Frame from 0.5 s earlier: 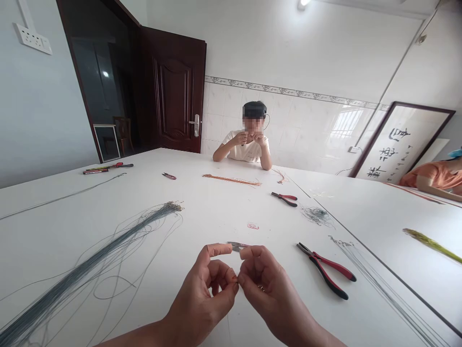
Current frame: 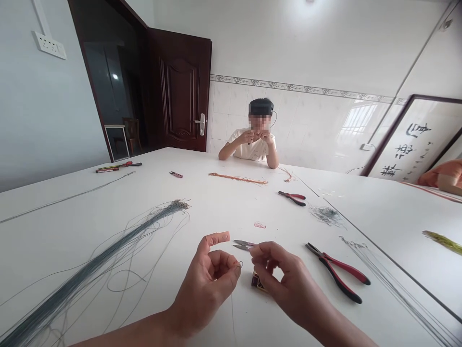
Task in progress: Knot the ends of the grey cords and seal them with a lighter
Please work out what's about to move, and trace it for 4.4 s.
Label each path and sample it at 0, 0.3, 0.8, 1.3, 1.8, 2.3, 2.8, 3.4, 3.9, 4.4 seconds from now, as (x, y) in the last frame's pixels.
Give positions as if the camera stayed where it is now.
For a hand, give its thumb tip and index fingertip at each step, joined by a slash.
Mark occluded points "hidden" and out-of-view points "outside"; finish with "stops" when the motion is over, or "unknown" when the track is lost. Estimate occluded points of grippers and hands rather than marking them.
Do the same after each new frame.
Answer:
single grey cord: (240, 264) (244, 271) (246, 280) (240, 265) (241, 267) (242, 268) (243, 271) (245, 281) (244, 285) (241, 269)
gold and dark red lighter: (260, 282) (260, 282) (260, 282) (260, 282) (260, 282) (260, 282) (265, 280) (273, 272) (268, 281) (280, 313)
left hand: (243, 262)/(227, 239) (245, 268)/(233, 243) (249, 275)/(240, 253) (239, 263)/(230, 243) (242, 266)/(233, 245) (241, 267)/(234, 248) (242, 271)/(235, 252) (250, 278)/(243, 259) (250, 284)/(244, 262) (240, 265)/(228, 242)
right hand: (259, 266)/(252, 261) (255, 278)/(248, 255) (258, 295)/(243, 264) (271, 250)/(261, 245) (269, 259)/(258, 248) (262, 268)/(251, 262) (264, 289)/(251, 262) (251, 275)/(246, 264) (246, 279)/(244, 262) (254, 254)/(252, 271)

